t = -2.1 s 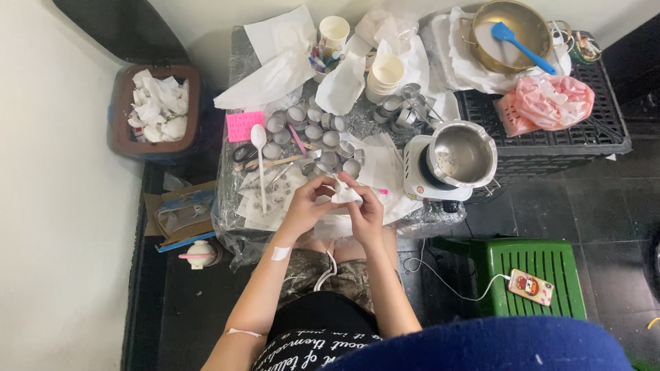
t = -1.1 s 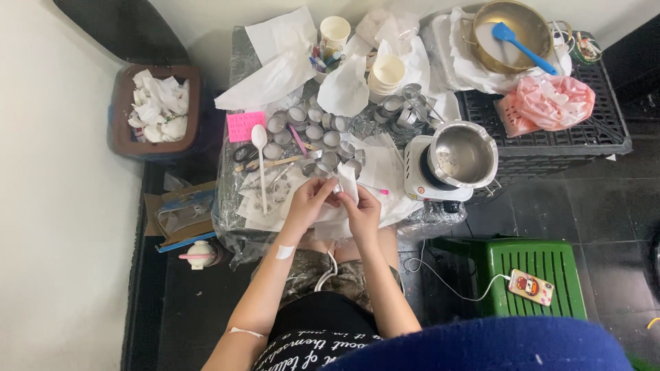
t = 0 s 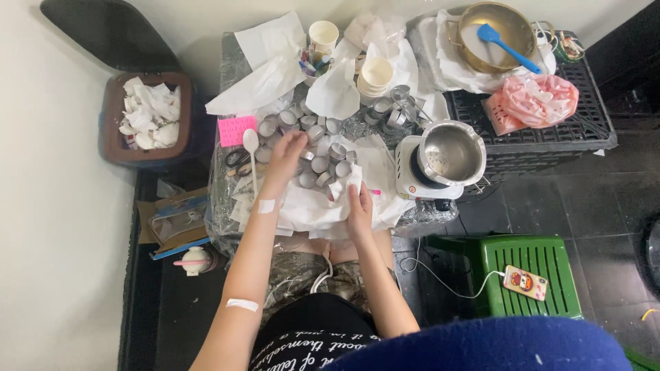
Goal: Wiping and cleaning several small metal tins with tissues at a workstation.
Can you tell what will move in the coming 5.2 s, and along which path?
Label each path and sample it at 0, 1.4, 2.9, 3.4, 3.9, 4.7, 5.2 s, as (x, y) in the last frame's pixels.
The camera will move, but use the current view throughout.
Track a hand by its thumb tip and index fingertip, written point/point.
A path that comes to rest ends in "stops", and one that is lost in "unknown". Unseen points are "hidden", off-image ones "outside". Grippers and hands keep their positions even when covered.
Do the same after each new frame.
white tissue: (352, 183) (350, 169) (326, 181) (338, 177) (323, 186) (329, 185) (324, 190)
small round metal tin: (306, 155) (326, 169) (321, 178) stops
left hand: (307, 140)/(310, 137) (315, 169)/(321, 159) (318, 179)/(324, 173) (321, 181)/(319, 171) (309, 179)/(316, 171) (326, 191)/(326, 179) (318, 184)/(320, 174)
right hand: (352, 187)/(346, 179) (339, 182)/(344, 176) (322, 188)/(326, 158) (331, 190)/(344, 166) (321, 193)/(322, 180) (337, 187)/(335, 177) (330, 189)/(332, 180)

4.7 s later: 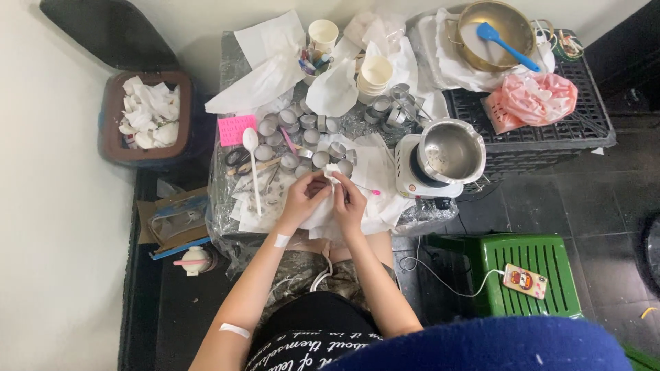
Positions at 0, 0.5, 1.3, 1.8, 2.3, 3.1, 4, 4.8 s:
white tissue: (330, 182) (325, 187) (328, 180) (337, 188) (329, 196) (330, 197) (330, 188) (326, 196)
small round metal tin: (324, 182) (319, 180) (318, 175) (325, 183) (308, 167) (306, 172) hidden hidden
small round metal tin: hidden hidden hidden hidden hidden (330, 128) (326, 181) (326, 182)
left hand: (328, 188)/(327, 177) (319, 182)/(321, 172) (320, 183)/(311, 170) (329, 193)/(327, 179) (318, 166)/(318, 147) (322, 138)/(314, 133) (326, 183)/(329, 175) (320, 181)/(325, 176)

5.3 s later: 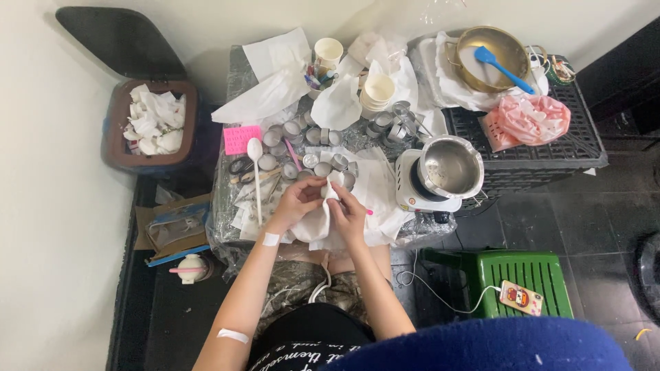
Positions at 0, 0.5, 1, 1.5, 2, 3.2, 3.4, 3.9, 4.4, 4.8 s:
small round metal tin: hidden hidden hidden hidden hidden hidden hidden (320, 145) (339, 189) (330, 197)
left hand: (321, 201)/(323, 183) (320, 195)/(323, 181) (324, 196)/(328, 187) (325, 199)/(328, 187) (330, 206)/(331, 185) (328, 158)/(331, 141) (321, 142)/(329, 131) (310, 143)/(327, 140) (339, 196)/(337, 188) (328, 197)/(332, 198)
right hand: (330, 201)/(334, 186) (322, 204)/(330, 187) (329, 204)/(332, 190) (328, 208)/(331, 196) (338, 197)/(339, 187) (347, 195)/(351, 184) (348, 193)/(351, 183) (346, 195)/(351, 184) (345, 200)/(352, 184) (331, 204)/(336, 195)

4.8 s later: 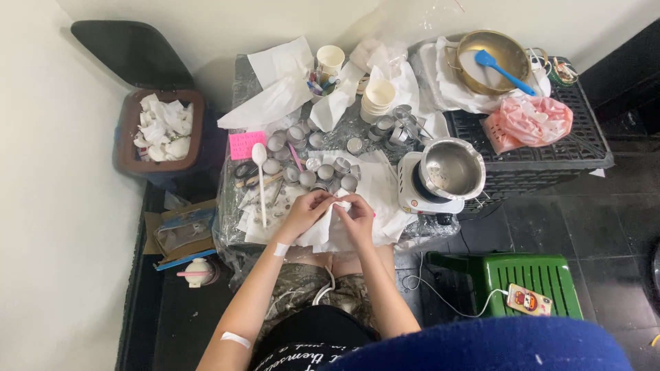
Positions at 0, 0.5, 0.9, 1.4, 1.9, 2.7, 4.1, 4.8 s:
small round metal tin: (334, 201) (325, 200) (330, 197) (327, 199) (324, 198) (333, 196) (297, 190) (297, 190)
small round metal tin: (355, 145) (355, 145) (355, 145) (355, 145) (355, 145) (355, 145) (332, 198) (325, 203)
left hand: (332, 201)/(336, 202) (325, 203)/(324, 190) (322, 198)/(326, 198) (328, 203)/(330, 203) (323, 198)/(325, 188) (333, 196)/(335, 196) (340, 212)/(332, 189) (336, 216)/(331, 193)
right hand: (335, 208)/(340, 199) (335, 208)/(334, 197) (341, 202)/(354, 186) (335, 209)/(334, 195) (339, 205)/(344, 187) (343, 202)/(343, 196) (347, 203)/(349, 192) (338, 204)/(342, 193)

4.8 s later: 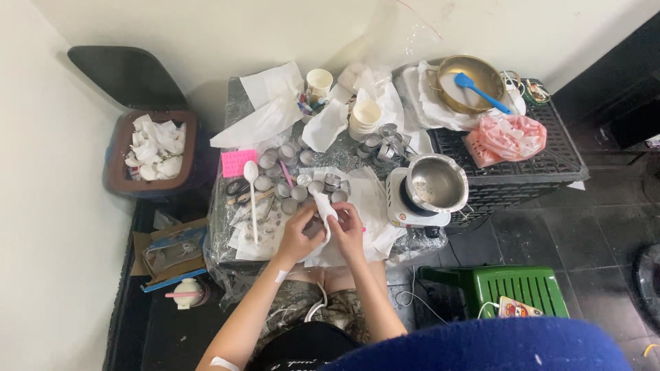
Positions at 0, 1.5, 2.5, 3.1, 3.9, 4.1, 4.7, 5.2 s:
white tissue: (325, 213) (324, 215) (323, 217) (322, 217) (326, 217) (335, 216) (339, 222) (349, 212)
small round metal tin: (316, 217) (315, 218) (314, 217) (312, 218) (314, 216) (307, 206) (305, 221) hidden
small round metal tin: hidden hidden hidden hidden hidden hidden (291, 140) (335, 214)
left hand: (326, 230)/(321, 207) (323, 223)/(319, 207) (319, 218)/(317, 205) (308, 213)/(312, 210) (323, 222)/(310, 204) (317, 208)/(306, 184) (288, 149)/(283, 146) (339, 223)/(338, 213)
right hand: (328, 218)/(332, 208) (331, 219)/(328, 212) (328, 222)/(326, 210) (323, 221)/(327, 208) (329, 221)/(327, 209) (341, 210)/(340, 203) (352, 209)/(348, 205) (362, 208)/(359, 207)

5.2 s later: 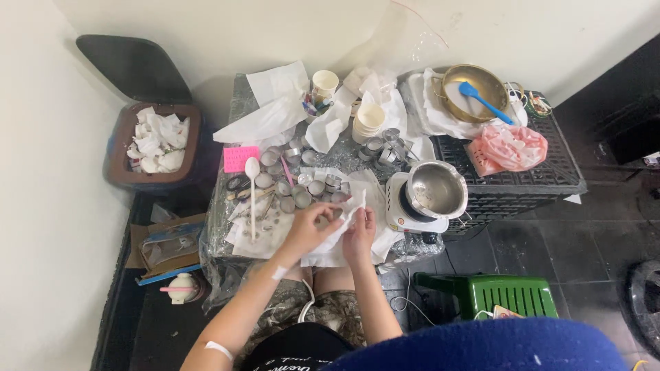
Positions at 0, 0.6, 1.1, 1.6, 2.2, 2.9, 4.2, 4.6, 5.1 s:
white tissue: (350, 213) (335, 211) (333, 209) (340, 209) (336, 207) (334, 209) (343, 208) (345, 210) (345, 214)
small round metal tin: (336, 214) (327, 213) (324, 213) (331, 210) (327, 209) (323, 210) (331, 210) hidden hidden
left hand: (340, 223)/(339, 214) (334, 224)/(327, 221) (330, 220)/(327, 212) (332, 222)/(330, 212) (331, 223)/(322, 202) (325, 216)/(320, 203) (331, 221)/(326, 200) (327, 206)/(326, 184) (314, 159)/(316, 155)
right hand: (362, 210)/(360, 208) (340, 214)/(336, 205) (336, 216)/(335, 204) (342, 215)/(342, 208) (335, 219)/(333, 210) (332, 222)/(331, 213) (340, 216)/(338, 206) (345, 214)/(339, 210) (349, 215)/(343, 206)

